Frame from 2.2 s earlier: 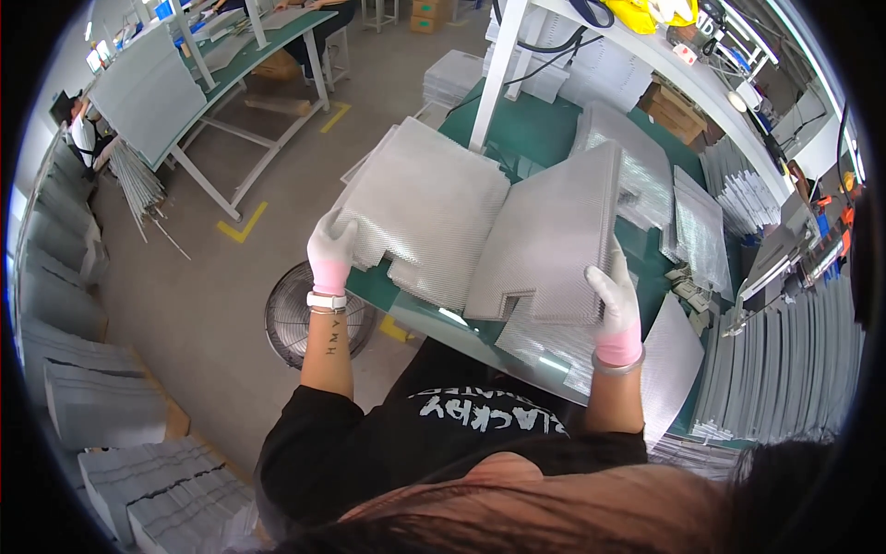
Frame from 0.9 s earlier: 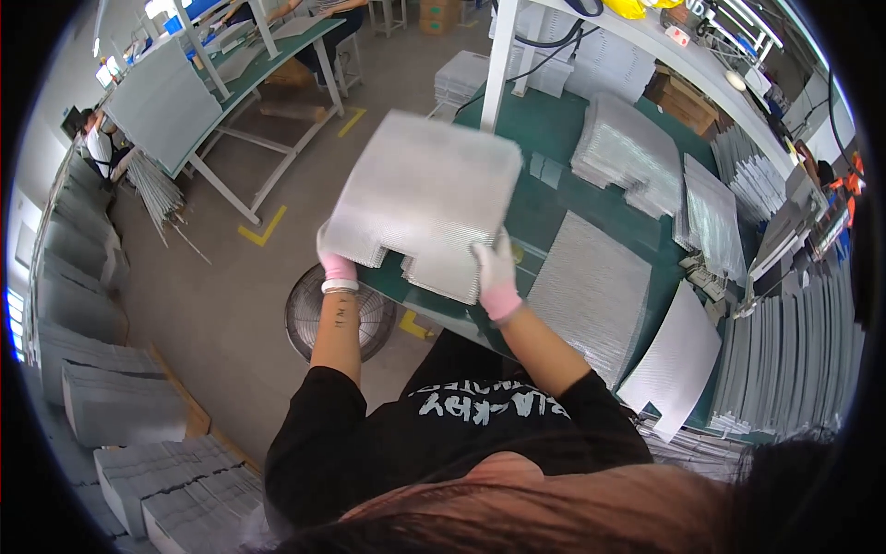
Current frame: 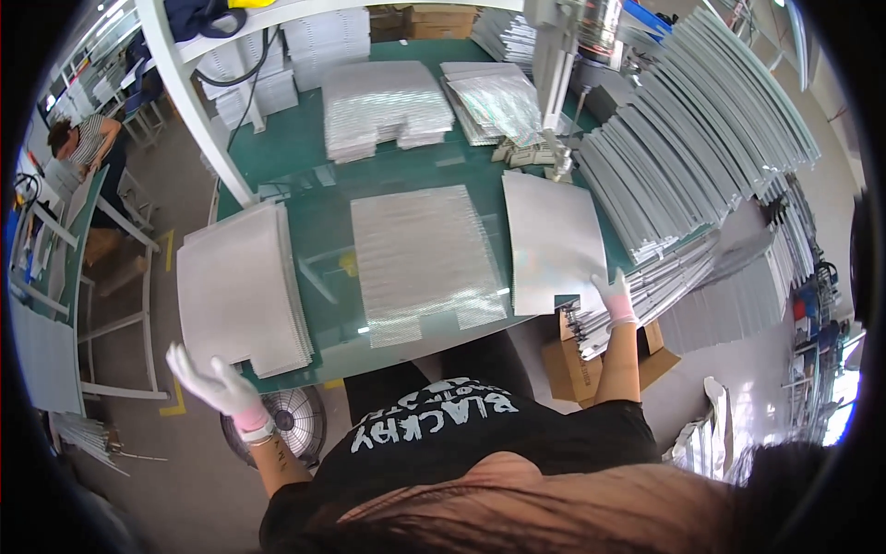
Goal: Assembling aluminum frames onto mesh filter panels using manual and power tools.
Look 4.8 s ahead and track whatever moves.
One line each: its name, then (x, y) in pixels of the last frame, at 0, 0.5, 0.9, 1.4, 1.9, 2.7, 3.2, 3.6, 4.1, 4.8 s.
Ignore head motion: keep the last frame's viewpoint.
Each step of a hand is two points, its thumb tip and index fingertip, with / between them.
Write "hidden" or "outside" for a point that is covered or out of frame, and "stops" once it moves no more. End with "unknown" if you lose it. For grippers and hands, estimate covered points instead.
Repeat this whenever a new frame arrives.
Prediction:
notched mesh panel: (554, 242) (579, 238) (422, 224) (229, 305) (236, 293) (227, 300) stops
thin see-through mesh sheet: (498, 100) (498, 100) (498, 100) (498, 100) (498, 100) (496, 97) (417, 143) (403, 211) (419, 243) (418, 249)
left hand: (213, 357)/(181, 346) (405, 316)/(403, 290) (365, 331)/(352, 299) (201, 361)/(181, 349) (201, 328)/(194, 325) (400, 326)/(393, 294) (430, 296)/(423, 266) (377, 303)/(359, 274) (402, 309)/(369, 276) (402, 309)/(369, 278)
right hand: (587, 275)/(612, 265) (635, 266)/(634, 249) (521, 271)/(520, 239) (288, 334)/(282, 302) (265, 316)/(294, 272) (524, 124)/(551, 117) (486, 242)/(527, 186) (507, 268)/(521, 217) (490, 291)/(494, 258) (487, 293)/(487, 267)

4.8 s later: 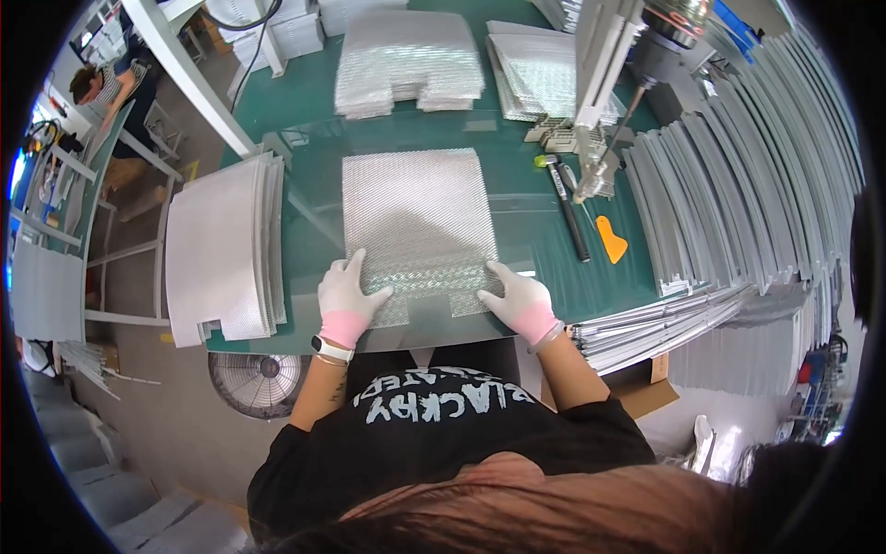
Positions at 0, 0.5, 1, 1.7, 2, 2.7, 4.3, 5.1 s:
notched mesh panel: (418, 231) (419, 259) (418, 267) (418, 267) (418, 267) (418, 267) (428, 296) (426, 295)
thin see-through mesh sheet: (418, 229) (419, 259) (418, 267) (418, 267) (418, 267) (418, 267) (428, 296) (426, 295)
grey plastic latch: hidden (590, 169) (546, 262) (432, 357) (433, 359) (431, 354) (475, 368) (466, 361)
left hand: (389, 291)/(360, 251) (385, 317)/(375, 268) (403, 358)/(412, 360) (402, 350)/(414, 349) (404, 353)/(417, 353) (417, 359)/(432, 352) unknown
right hand: (485, 292)/(493, 262) (580, 177)/(597, 161) (550, 258)/(545, 246) (441, 348)/(438, 347) (443, 352)/(439, 350) (461, 339)/(451, 341) (478, 350)/(475, 348) (490, 338)/(469, 334)

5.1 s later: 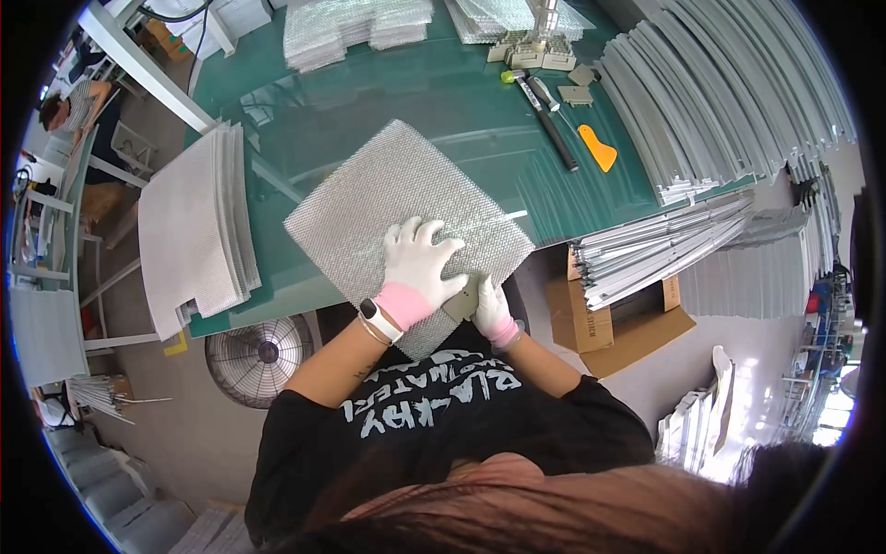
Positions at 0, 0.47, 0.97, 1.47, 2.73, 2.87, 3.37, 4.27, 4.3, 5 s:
notched mesh panel: (407, 231) (411, 224) (420, 212) (431, 203) (381, 153) (381, 153) (381, 153) (369, 141) (375, 139) (379, 153)
thin see-through mesh sheet: (407, 231) (411, 224) (420, 212) (431, 203) (381, 153) (381, 153) (381, 153) (369, 141) (375, 139) (379, 153)
grey plastic latch: (464, 299) (451, 296) (439, 290) (447, 282) (394, 214) (394, 214) (394, 214) (378, 203) (378, 201) (395, 206)
aluminum frame strip: hidden hidden hidden hidden (499, 298) (515, 337) (512, 340) (497, 342) (499, 343) (533, 334)
left hand: (461, 277)/(459, 242) (449, 255)/(454, 234) (318, 187)/(326, 176) (442, 304)/(448, 251) (293, 284)/(326, 252) (285, 311)/(318, 289) (350, 343)/(370, 341) (442, 178)/(455, 175) (443, 174)/(453, 172) (425, 260)/(445, 248)
right hand: (486, 272)/(463, 272) (457, 276)/(447, 287) (478, 208)/(504, 187) (627, 273)/(643, 279) (648, 273)/(638, 270) (705, 278)/(696, 267) (496, 130)/(481, 136) (484, 243)/(480, 210) (485, 239)/(480, 208) (468, 181)/(464, 174)

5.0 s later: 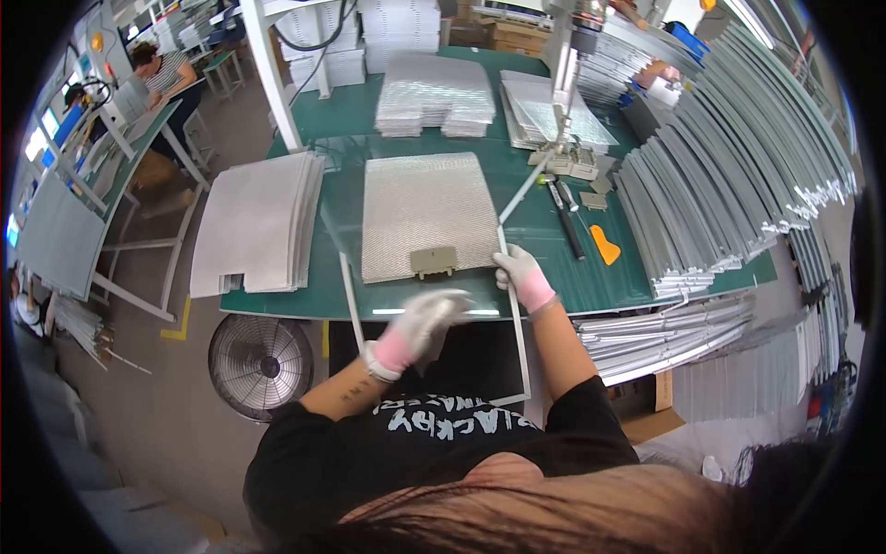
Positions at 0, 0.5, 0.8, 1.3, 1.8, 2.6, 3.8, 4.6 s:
notched mesh panel: (429, 216) (434, 205) (445, 188) (397, 166) (438, 57) (413, 163) (418, 226) (418, 245)
thin see-through mesh sheet: (429, 216) (434, 205) (445, 188) (397, 166) (438, 57) (413, 163) (418, 226) (418, 245)
grey plastic latch: (433, 259) (439, 271) (445, 282) (406, 294) (419, 183) (408, 257) (412, 288) (411, 290)
aluminum frame strip: (526, 395) (510, 398) (494, 397) (479, 384) (478, 302) (485, 293) (487, 293) (492, 288)
left hand: (449, 301)/(466, 299) (371, 267)/(364, 235) (365, 269)/(354, 235) (313, 289)/(308, 253) (333, 168)/(331, 144) (316, 201)/(318, 164) (350, 262)/(350, 230) (323, 225)/(322, 195)
right hand: (494, 254)/(491, 250) (510, 271)/(506, 261) (516, 286)/(509, 272) (503, 282)/(501, 250) (525, 177)/(530, 185) (521, 191)/(521, 194) (489, 256)/(484, 233) (472, 284)/(477, 251)

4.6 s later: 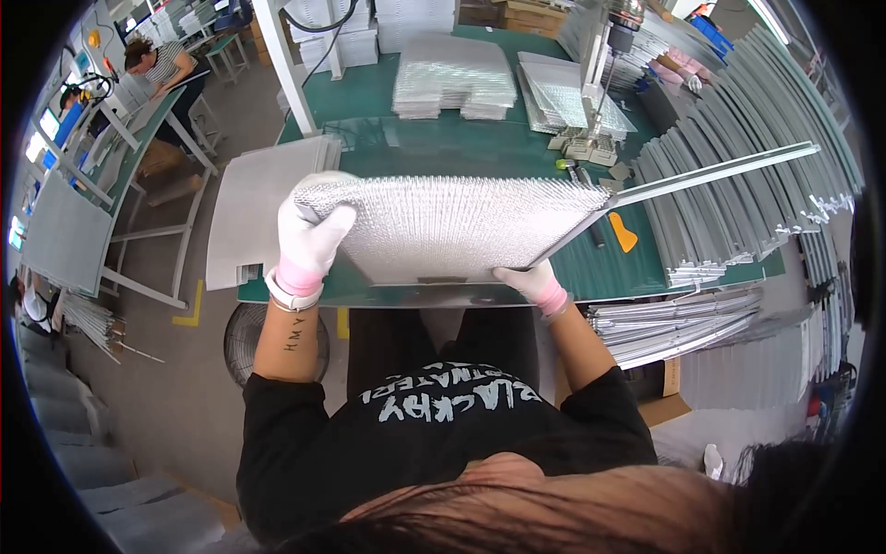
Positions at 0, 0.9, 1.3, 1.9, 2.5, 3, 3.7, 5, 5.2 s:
notched mesh panel: (447, 233) (447, 232) (449, 229) (450, 229) (455, 333) (448, 360) (455, 222) (454, 345) (448, 299)
thin see-through mesh sheet: (447, 233) (447, 232) (449, 229) (450, 229) (455, 333) (448, 360) (455, 222) (454, 345) (448, 299)
aluminum frame strip: (519, 277) (517, 281) (517, 280) (514, 270) (505, 256) (507, 271) hidden (506, 260) (505, 259)
left hand: (354, 216)/(352, 184) (352, 203)/(343, 185) (348, 202)/(341, 183) (356, 221)/(347, 204) (319, 374)/(391, 351) (457, 314)/(472, 284) (353, 219)/(351, 219) (377, 292)/(380, 273) (379, 284)/(373, 266)
right hand: (497, 270)/(502, 237) (543, 232)/(563, 189) (580, 230)/(563, 191) (559, 198)/(559, 194) (578, 355)/(568, 348) (561, 393)/(564, 385) (573, 190)/(564, 185) (586, 353)/(580, 338) (582, 276)/(575, 267)

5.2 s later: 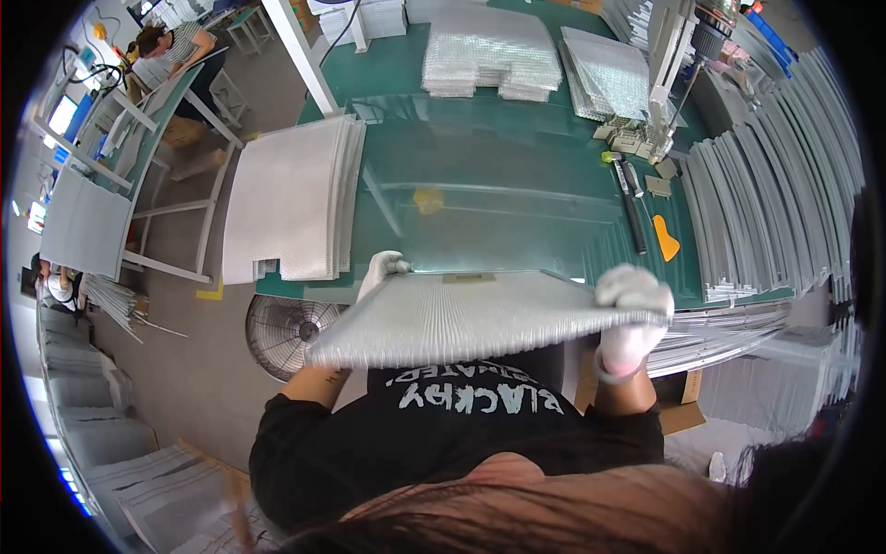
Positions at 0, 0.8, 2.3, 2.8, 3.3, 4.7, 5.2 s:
notched mesh panel: (478, 312) (476, 225) (454, 240) (444, 215) (437, 208) (440, 175) (454, 170)
thin see-through mesh sheet: (478, 312) (476, 225) (454, 240) (444, 215) (437, 208) (440, 175) (454, 170)
grey plastic latch: (468, 278) (465, 272) (456, 277) (443, 274) (439, 270) hidden hidden
aluminum frame strip: (543, 273) (538, 275) (534, 275) (519, 275) (516, 271) (554, 258) (557, 254)
black-handled hammer: (627, 199) (627, 199) (627, 199) (627, 199) (627, 199) (649, 222) (793, 250)
left hand: (406, 279)/(400, 258) (358, 206)/(354, 183) (388, 205)/(382, 199) (384, 161)/(321, 143) (365, 152)/(340, 130) (590, 219)/(620, 181) (606, 189)/(585, 190)
right hand: (627, 320)/(619, 304) (624, 194)/(620, 193) (535, 221)/(495, 201) (514, 179)/(442, 142) (512, 163)/(437, 128) (641, 266)/(637, 248) (767, 324)/(801, 268)

